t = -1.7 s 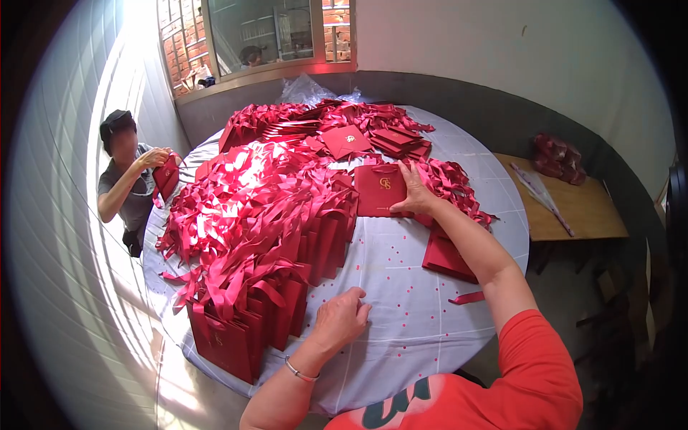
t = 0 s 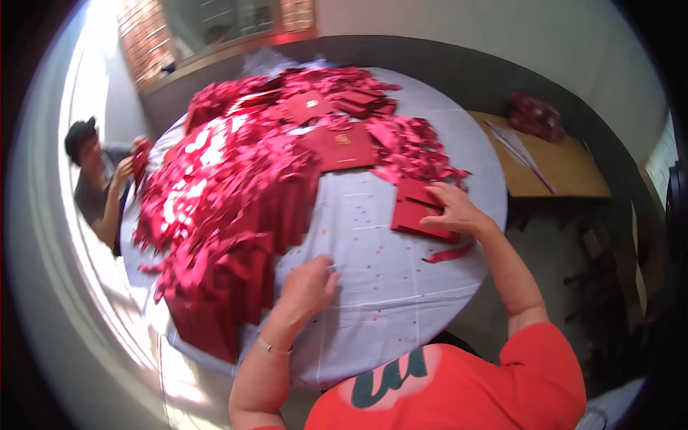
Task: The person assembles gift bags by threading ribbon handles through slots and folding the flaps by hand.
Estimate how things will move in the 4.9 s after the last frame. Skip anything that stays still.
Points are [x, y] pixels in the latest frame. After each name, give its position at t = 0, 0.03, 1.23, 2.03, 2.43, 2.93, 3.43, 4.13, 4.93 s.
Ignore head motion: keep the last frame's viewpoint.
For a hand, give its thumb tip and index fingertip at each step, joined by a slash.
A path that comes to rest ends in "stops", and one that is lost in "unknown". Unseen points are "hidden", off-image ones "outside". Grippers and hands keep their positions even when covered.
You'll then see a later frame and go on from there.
red gift bag with gold logo: [421, 210] [423, 210] [349, 259] [364, 264] [365, 314] [367, 321] [367, 320] [367, 327] [382, 330]
pink ribbon handle: [449, 255] [449, 255] [449, 255] [449, 255] [467, 226] [430, 240] [424, 238] [419, 247] [422, 289]
left hand: [336, 275]/[330, 265] [336, 276]/[331, 265] [342, 256]/[330, 235] [331, 267]/[335, 251] [341, 296]/[346, 287] [359, 301]/[362, 297] [365, 299]/[371, 295] [372, 304]/[370, 297] [380, 309]/[367, 306]
right hand: [424, 224]/[431, 187] [423, 221]/[432, 186] [390, 230]/[379, 192] [394, 256]/[392, 225] [434, 266]/[436, 260] [391, 290]/[389, 282] [386, 296]/[383, 289] [377, 295]/[382, 287] [369, 309]/[374, 314]

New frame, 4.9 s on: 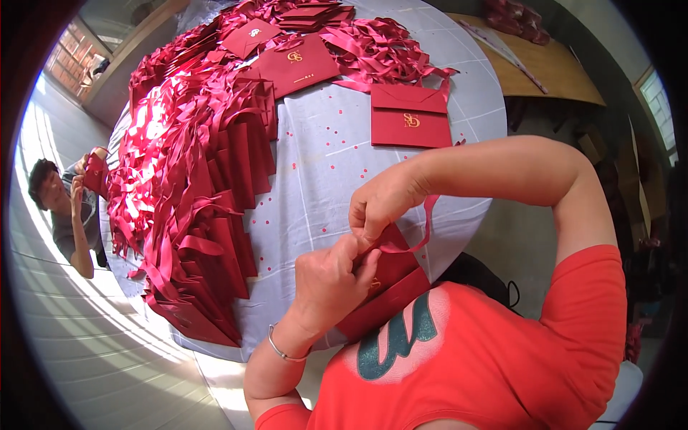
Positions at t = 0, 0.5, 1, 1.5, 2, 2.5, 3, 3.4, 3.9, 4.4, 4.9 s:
red gift bag with gold logo: [384, 285] [381, 282] [381, 279] [381, 280] [382, 281] [380, 280] [377, 280] [372, 282] [371, 283] [369, 287] [368, 290]
pink ribbon handle: [426, 229] [400, 237] [407, 207] [420, 183] [426, 176] [391, 231] [351, 215] [345, 221] [339, 224] [337, 220] [334, 215]
left hand: [377, 251]/[361, 251] [374, 249]/[361, 247] [370, 242]/[363, 235] [374, 239]/[358, 243] [371, 241]/[356, 244] [363, 240]/[361, 238] [346, 247]/[350, 237] [331, 261]/[338, 248] [330, 261]/[338, 261] [333, 257]/[339, 255] [325, 260]/[335, 263]
right hand: [365, 251]/[372, 254] [351, 184]/[348, 177] [427, 188]/[422, 185] [435, 147]/[427, 133] [463, 117]/[438, 96] [424, 194]/[409, 184] [376, 237]/[371, 229] [372, 238]/[368, 232] [366, 258]/[360, 251] [355, 263]/[354, 260] [338, 265]/[348, 252]

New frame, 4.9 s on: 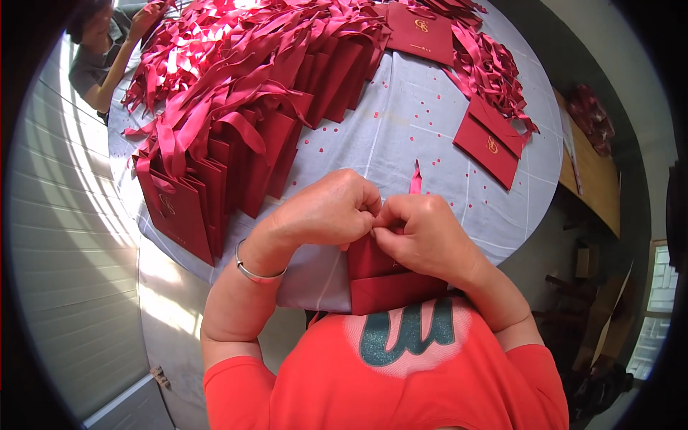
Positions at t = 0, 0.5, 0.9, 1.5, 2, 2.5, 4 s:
red gift bag with gold logo: [389, 271] [405, 265] [406, 271] [406, 267] [408, 263] [408, 266] [411, 269]
pink ribbon handle: [416, 183] [446, 255] [435, 263] [428, 260] [408, 233] [393, 246] [395, 199]
left hand: [362, 220]/[369, 228] [381, 244]/[388, 228] [374, 247]/[376, 243] [359, 256]/[359, 245] [368, 233]/[372, 214] [369, 231]/[363, 224] [380, 233]/[380, 224]
right hand: [374, 232]/[389, 224] [422, 192]/[420, 193] [387, 219]/[372, 209] [374, 235]/[354, 220] [385, 226]/[362, 211] [384, 157]/[382, 145] [424, 190]/[419, 180]

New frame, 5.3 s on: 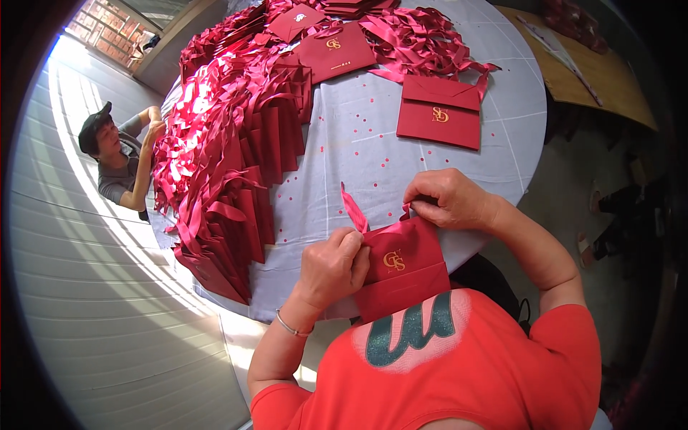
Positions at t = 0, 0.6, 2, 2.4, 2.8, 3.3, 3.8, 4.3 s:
red gift bag with gold logo: [399, 269] [395, 266] [350, 265] [352, 266] [351, 264] [351, 264] [353, 265] [354, 259]
pink ribbon handle: [371, 227] [381, 225] [396, 230] [403, 228] [404, 225] [405, 212] stops
left hand: [364, 246]/[358, 242] [355, 235]/[352, 234] [354, 222]/[353, 218] [354, 225]/[355, 218] [354, 226]/[357, 218] [356, 230]/[360, 218] [355, 230]/[360, 217] [350, 228]/[357, 215]
right hand: [419, 205]/[411, 201] [418, 199]/[412, 197] [416, 207]/[413, 198] [435, 227]/[430, 222] [436, 229]/[436, 220] [440, 203]/[440, 198] [441, 200]/[435, 195] [445, 199]/[443, 194]

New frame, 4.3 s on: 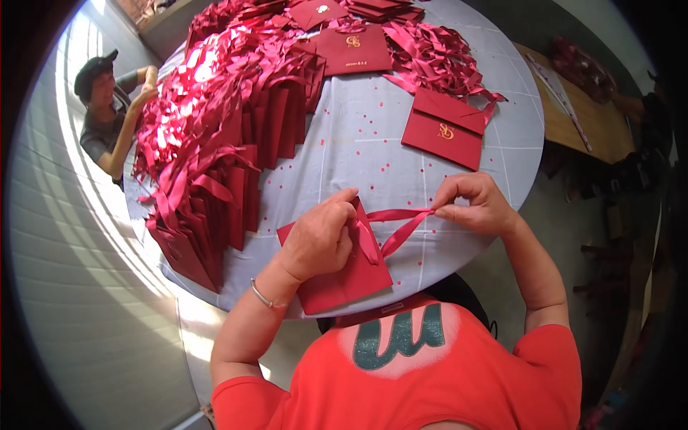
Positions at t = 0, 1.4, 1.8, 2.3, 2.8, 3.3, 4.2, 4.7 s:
red gift bag with gold logo: [339, 261] [365, 239] [364, 243] [355, 244] [355, 244] [355, 244] [361, 249] [361, 259]
pink ribbon handle: [400, 224] [369, 160] [361, 161] [316, 161] [316, 161] [316, 161] [351, 166] [357, 173]
pink ribbon handle: hidden [497, 110] [508, 101] [431, 157] [434, 178] [455, 218] [458, 189] [456, 187]
pink satin ribbon: hidden hidden [492, 112] [412, 127] [404, 131] [456, 148] [464, 147] [464, 147]
left hand: [338, 229]/[349, 216] [342, 219]/[335, 194] [352, 227]/[355, 203] [409, 167]/[412, 152] [408, 119]/[413, 126] [408, 131]/[385, 136] [359, 216]/[354, 194] [359, 213]/[361, 204]
right hand: [439, 214]/[438, 209] [489, 103]/[492, 108] [521, 101]/[519, 94] [426, 152]/[416, 136] [441, 134]/[436, 122] [459, 206]/[455, 198] [388, 221]/[388, 213] [383, 220]/[384, 215]

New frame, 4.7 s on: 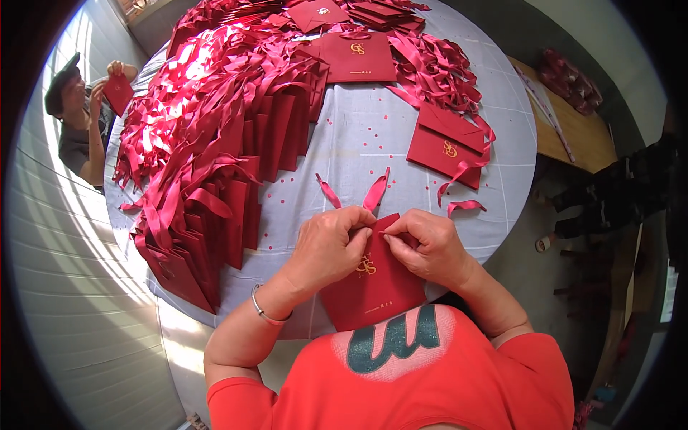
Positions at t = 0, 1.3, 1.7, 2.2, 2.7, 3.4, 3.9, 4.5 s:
red gift bag with gold logo: [373, 277] [386, 287] [395, 289] [390, 291] stops
pink ribbon handle: [376, 192] [340, 206] [360, 208] [358, 207] [354, 204] [350, 203] stops
pink ribbon handle: [464, 206] [430, 248] [433, 251] [398, 247] [396, 246] [398, 247] [400, 249] [396, 243]
left hand: [366, 230]/[368, 220] [379, 248]/[376, 246] [384, 253]/[385, 256] [380, 246]/[377, 240] [382, 252]/[379, 241] stops
right hand: [391, 237]/[393, 232] [380, 229]/[397, 226] [383, 245]/[397, 233] [377, 175]/[378, 178] [379, 189]/[391, 193] [367, 185]/[364, 181] [352, 196]/[358, 188] [354, 170]/[358, 176]

